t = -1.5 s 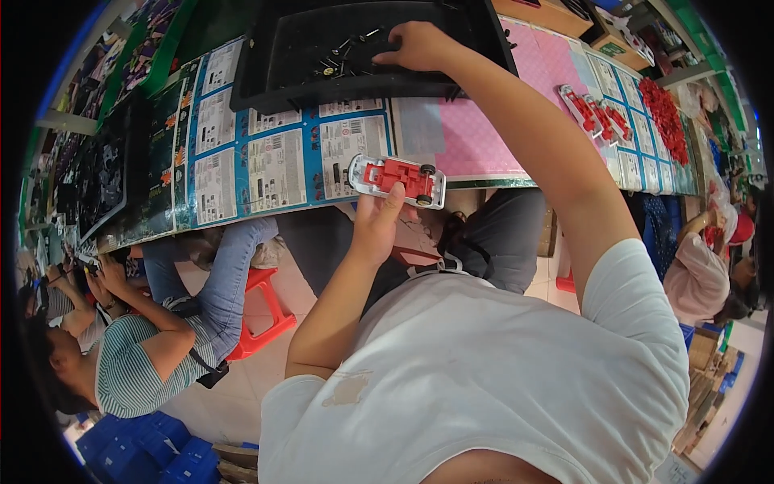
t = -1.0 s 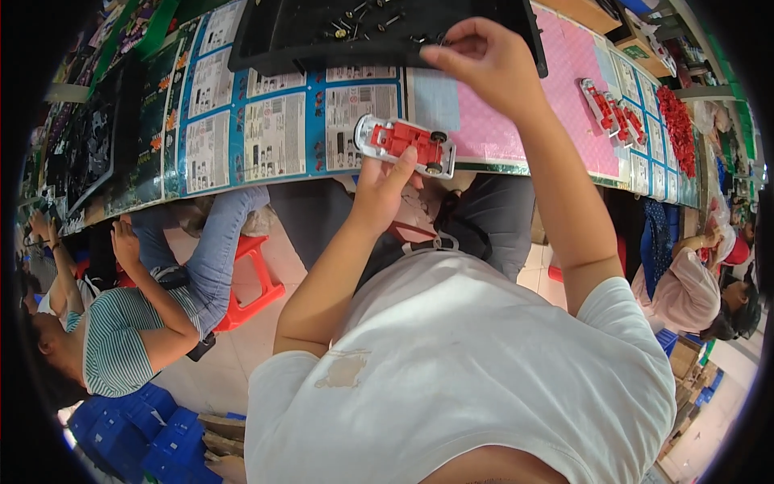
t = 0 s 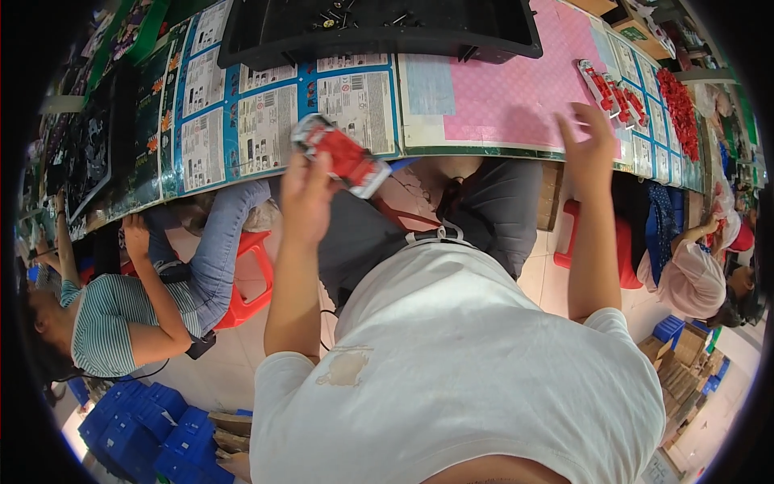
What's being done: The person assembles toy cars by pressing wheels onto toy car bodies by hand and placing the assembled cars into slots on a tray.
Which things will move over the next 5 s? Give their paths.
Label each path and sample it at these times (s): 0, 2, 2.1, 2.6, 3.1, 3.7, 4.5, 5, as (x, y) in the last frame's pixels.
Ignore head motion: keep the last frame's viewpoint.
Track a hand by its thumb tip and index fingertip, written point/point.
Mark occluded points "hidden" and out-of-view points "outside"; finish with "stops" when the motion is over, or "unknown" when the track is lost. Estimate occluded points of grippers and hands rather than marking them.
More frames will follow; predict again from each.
red and white toy car body: (341, 155) (144, 135) stops
red and white toy car body: (596, 87) (444, 133) (439, 136) (407, 148) (382, 142) (402, 136) (203, 133) (162, 131)
red and white toy car body: (617, 98) (617, 98) (617, 98) (617, 98) (617, 98) (617, 98) (617, 98) (618, 118)
axle with black wheels: hidden (484, 154) (478, 154) (439, 158) (415, 147) hidden hidden hidden
axle with black wheels: hidden hidden hidden (400, 21) (402, 6) (384, 134) (186, 120) hidden
left hand: (321, 155)/(326, 138) (456, 142)/(463, 125) (451, 144)/(460, 129) (415, 156)/(424, 135) (386, 145)/(402, 133) (423, 164)/(425, 153) (187, 133)/(200, 129) (201, 139)/(179, 138)
right hand: (561, 118)/(573, 108) (479, 182)/(499, 148) (473, 181)/(494, 146) (461, 143)/(469, 100) (396, 23)/(410, 6) (394, 160)/(389, 118) (613, 130)/(626, 119) (618, 144)/(618, 147)

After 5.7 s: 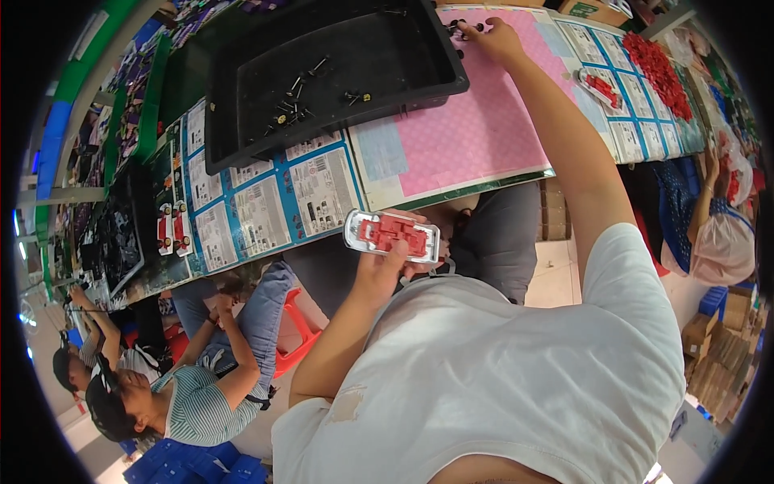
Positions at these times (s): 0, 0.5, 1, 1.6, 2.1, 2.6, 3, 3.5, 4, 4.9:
red and white toy car body: (392, 235) (381, 215) (374, 222) (355, 229) (362, 219) (368, 214) (308, 237) (202, 219) (189, 223) (187, 229)
axle with black wheels: (472, 27) (430, 192) (405, 227) (388, 224) (395, 216) (361, 228) (336, 238) hidden hidden hidden
axle with black wheels: (357, 97) (357, 97) (357, 97) (357, 97) (396, 61) (345, 222) (282, 229) hidden hidden hidden
left hand: (403, 240)/(417, 222) (372, 219)/(390, 195) (377, 229)/(387, 198) (353, 230)/(367, 200) (359, 218)/(375, 192) (396, 232)/(404, 231) (302, 239)/(308, 220) (190, 214)/(202, 219) (203, 227)/(183, 238) (331, 256)/(326, 252)
right hand: (464, 25)/(488, 21) (441, 213)/(438, 172) (419, 249)/(410, 209) (370, 95)/(362, 90) (397, 63)/(398, 53) (358, 240)/(356, 203) (435, 141)/(440, 137) (467, 126)/(473, 126) (471, 126)/(476, 126) (466, 134)/(468, 129)

